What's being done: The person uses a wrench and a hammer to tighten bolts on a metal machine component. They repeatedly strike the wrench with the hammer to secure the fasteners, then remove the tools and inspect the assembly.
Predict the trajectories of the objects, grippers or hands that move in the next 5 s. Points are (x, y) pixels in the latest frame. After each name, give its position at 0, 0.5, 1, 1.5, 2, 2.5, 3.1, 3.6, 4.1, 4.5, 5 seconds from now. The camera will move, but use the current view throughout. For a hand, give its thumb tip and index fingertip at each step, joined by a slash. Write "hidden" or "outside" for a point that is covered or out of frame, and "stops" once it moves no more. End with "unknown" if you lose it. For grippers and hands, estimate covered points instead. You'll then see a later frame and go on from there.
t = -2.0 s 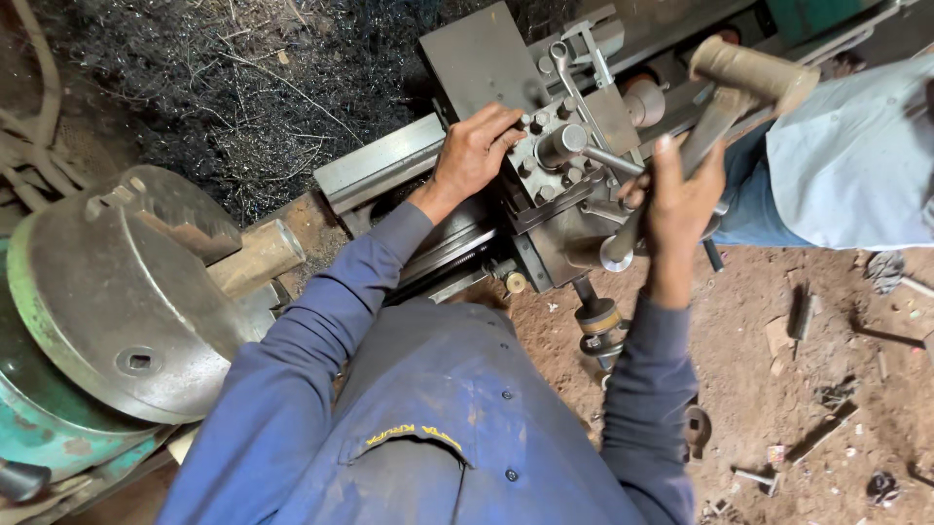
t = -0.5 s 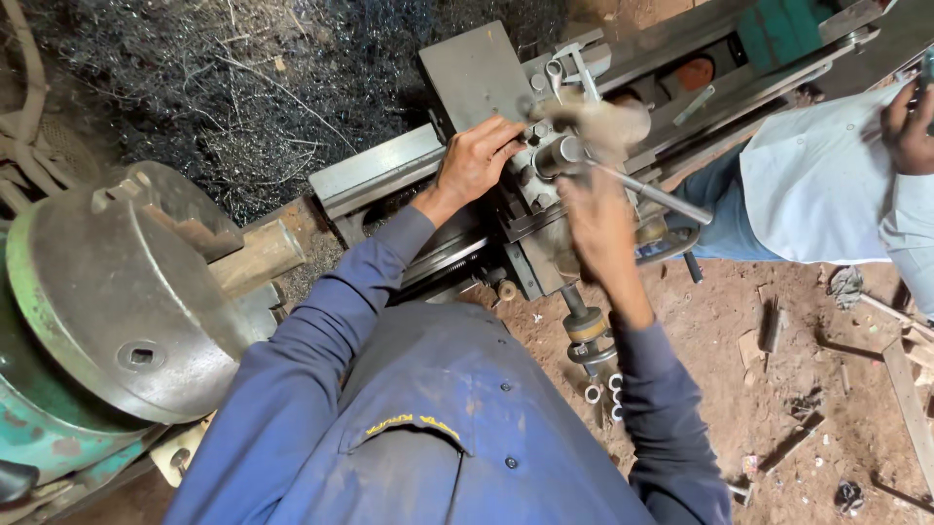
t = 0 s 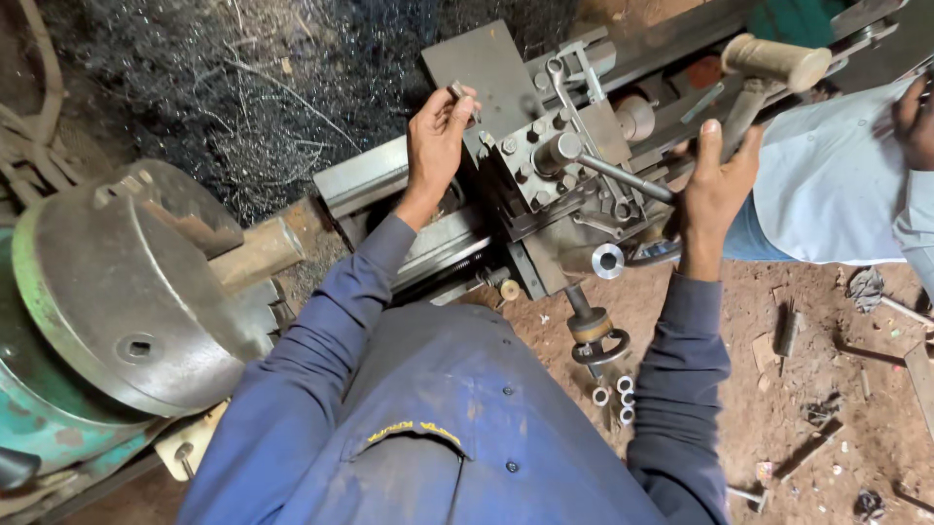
metal hammer: (743, 111) (721, 122) (722, 120) (724, 116) (569, 147) (850, 246) (733, 101) (699, 109) (700, 116) (704, 108) (715, 148)
small steel punch: (463, 98) (504, 129) (510, 122) (522, 124) (526, 132) (512, 114) (495, 90) (515, 123) (519, 127) (525, 135) (513, 122)
left hand: (477, 107)/(481, 100) (509, 133)/(505, 123) (515, 131)/(507, 118) (525, 134)/(516, 117) (526, 142)/(521, 132) (533, 153)/(535, 129) (505, 107)/(508, 98) (517, 132)/(515, 118) (519, 137)/(513, 120) (525, 148)/(522, 129) (527, 149)/(528, 127)
right hand: (710, 124)/(710, 122) (695, 130)/(689, 135) (696, 128)/(689, 136) (697, 122)/(691, 134) (562, 167)/(569, 157) (750, 236)/(749, 189) (696, 117)/(702, 126) (676, 124)/(677, 139) (677, 124)/(677, 142) (671, 134)/(672, 146) (670, 220)/(665, 213)

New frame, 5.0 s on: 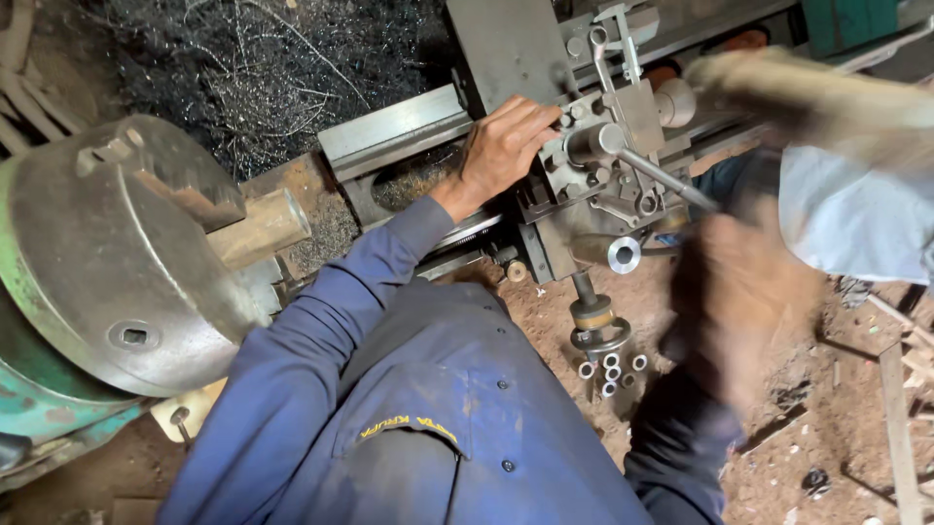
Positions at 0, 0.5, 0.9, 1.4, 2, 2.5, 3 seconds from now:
metal hammer: (762, 172) (668, 162) (739, 279) (603, 288) (614, 258) (663, 128) (657, 127)
small steel punch: (538, 102) (527, 85) (518, 72) (543, 95) (565, 103) (569, 107) hidden
left hand: (551, 133)/(555, 110) (547, 131)/(555, 109) (528, 91)/(531, 82) (546, 108)/(541, 92) (560, 118)/(557, 99) (560, 121)/(559, 103) (563, 130)/(563, 113)
right hand: (700, 243)/(693, 231) (649, 181)/(644, 209) (691, 293)/(666, 302) (583, 294)/(576, 307) (594, 273)/(585, 285) (660, 152)/(631, 173) (653, 139)/(633, 169)

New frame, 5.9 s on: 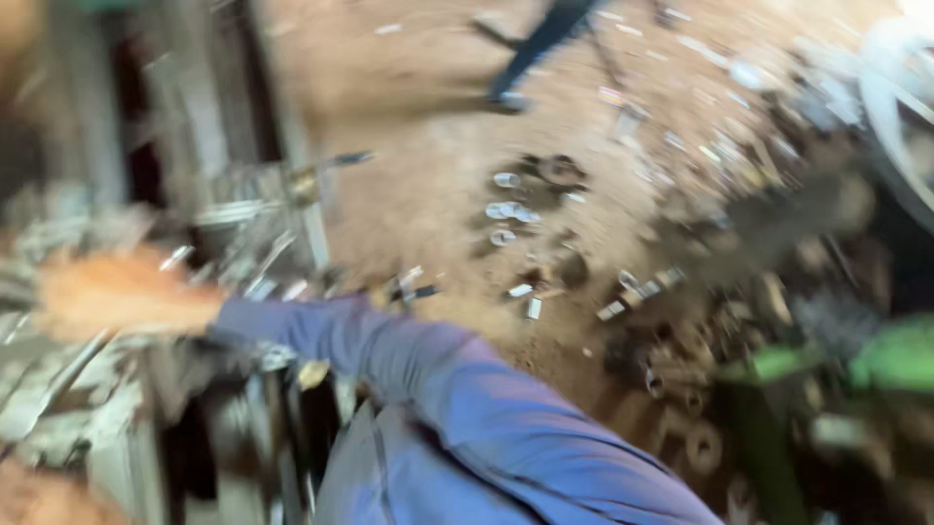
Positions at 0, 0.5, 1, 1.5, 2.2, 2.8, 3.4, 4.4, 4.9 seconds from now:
metal hammer: hidden (62, 252) (65, 251) (84, 248) (74, 356) (132, 476) (100, 484) (81, 197) (70, 207)
small steel punch: hidden (1, 466) (9, 456) (6, 454) (35, 430) hidden hidden (15, 441) (8, 431)
right hand: (30, 316)/(35, 279) (65, 280)/(87, 268) (72, 278)/(88, 266) (77, 269)/(94, 257) (81, 407)/(93, 371) (104, 451)/(75, 436) (55, 468)/(60, 436) (96, 231)/(116, 225) (81, 241)/(104, 232)

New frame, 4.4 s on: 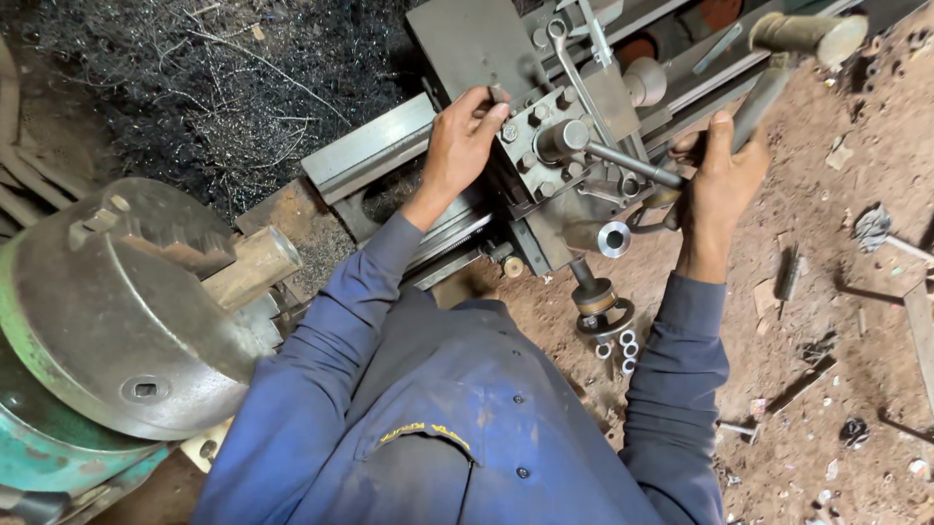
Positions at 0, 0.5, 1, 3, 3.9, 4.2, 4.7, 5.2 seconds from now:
metal hammer: (759, 99) (756, 99) (753, 97) (568, 171) (754, 97) (755, 101) (758, 100) (728, 114)
small steel punch: (496, 98) (515, 96) (519, 102) hidden (489, 92) (515, 99) hidden hidden
left hand: (500, 108)/(502, 102) (517, 107)/(515, 95) (518, 114)/(514, 95) (520, 134)/(525, 113) (498, 104)/(499, 98) (518, 111)/(516, 97) (526, 129)/(526, 112) (537, 121)/(540, 97)
right hand: (723, 117)/(717, 122) (722, 115)/(717, 120) (720, 114)/(714, 124) (572, 197)/(573, 226) (726, 123)/(715, 140) (729, 124)/(717, 138) (731, 130)/(716, 145) (695, 121)/(691, 112)

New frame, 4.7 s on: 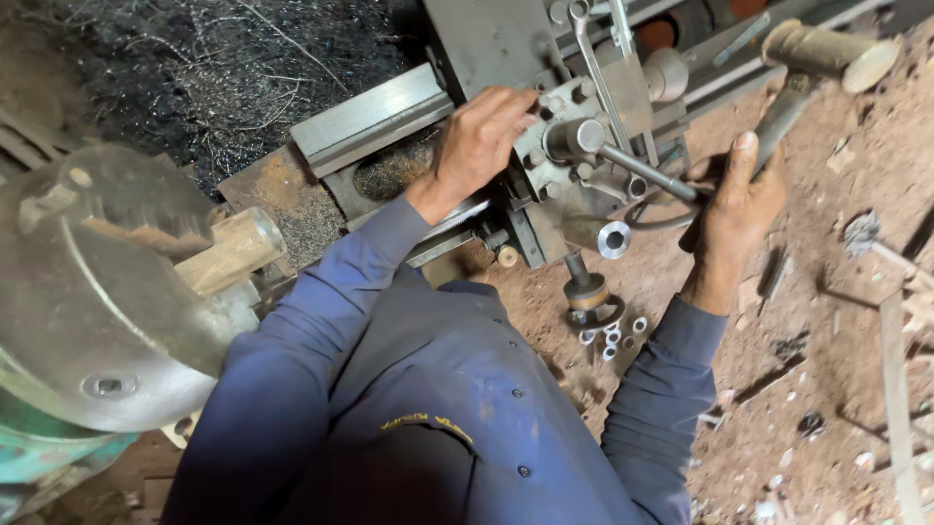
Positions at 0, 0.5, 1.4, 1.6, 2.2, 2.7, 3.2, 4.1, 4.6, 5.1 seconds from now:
metal hammer: (782, 111) (751, 127) (663, 173) (758, 119) (707, 122) (772, 111) (751, 122) (879, 387) (645, 172) (577, 161)
small steel punch: hidden hidden hidden hidden hidden (498, 71) (523, 105) (407, 193) (450, 248) (463, 261)
left hand: (532, 118)/(534, 99) (545, 111)/(551, 84) (534, 120)/(536, 100) (527, 116)/(536, 92) (530, 116)/(536, 93) (508, 89)/(509, 72) (527, 118)/(517, 92) (416, 202)/(416, 198) (459, 261)/(454, 251) (469, 272)/(466, 266)
right hand: (750, 141)/(731, 153) (715, 130)/(710, 118) (690, 244)/(668, 257) (735, 207)/(715, 238) (681, 194)/(666, 226) (722, 137)/(730, 140) (710, 137)/(714, 148) (771, 345)/(766, 318) (633, 236)/(618, 261) (575, 222)/(562, 257)

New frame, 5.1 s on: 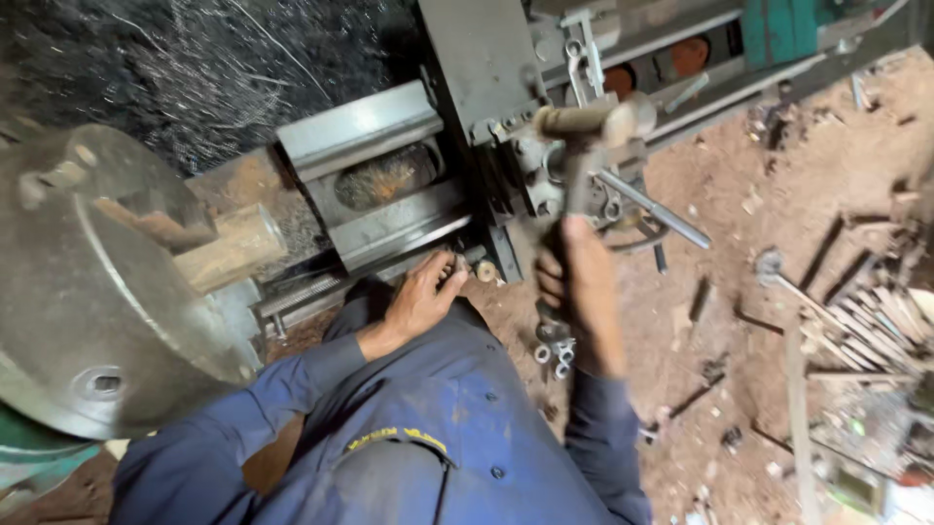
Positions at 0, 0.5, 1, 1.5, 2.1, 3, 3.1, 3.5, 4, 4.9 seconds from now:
metal hammer: (576, 175) (558, 194) (717, 281) (825, 322) (831, 321) (556, 193) (566, 181) (783, 317) (527, 212) (636, 311)
small steel punch: (455, 264) (455, 262) (452, 264) (449, 269) (448, 269) (448, 262) (449, 259) (444, 263) (427, 261) (700, 483)
left hand: (462, 274)/(457, 269) (460, 274)/(458, 266) (457, 277)/(451, 271) (454, 278)/(449, 267) (455, 278)/(449, 269) (453, 272)/(446, 268) (453, 269)/(447, 264) (450, 271)/(441, 268) (444, 264)/(437, 259) (688, 491)/(729, 503)
right hand: (573, 227)/(558, 259) (571, 218)/(559, 238) (616, 226)/(604, 229) (724, 320)/(692, 302) (742, 315)/(705, 286) (572, 229)/(575, 226) (559, 228)/(560, 237) (688, 307)/(649, 295) (530, 259)/(524, 254) (612, 329)/(608, 330)

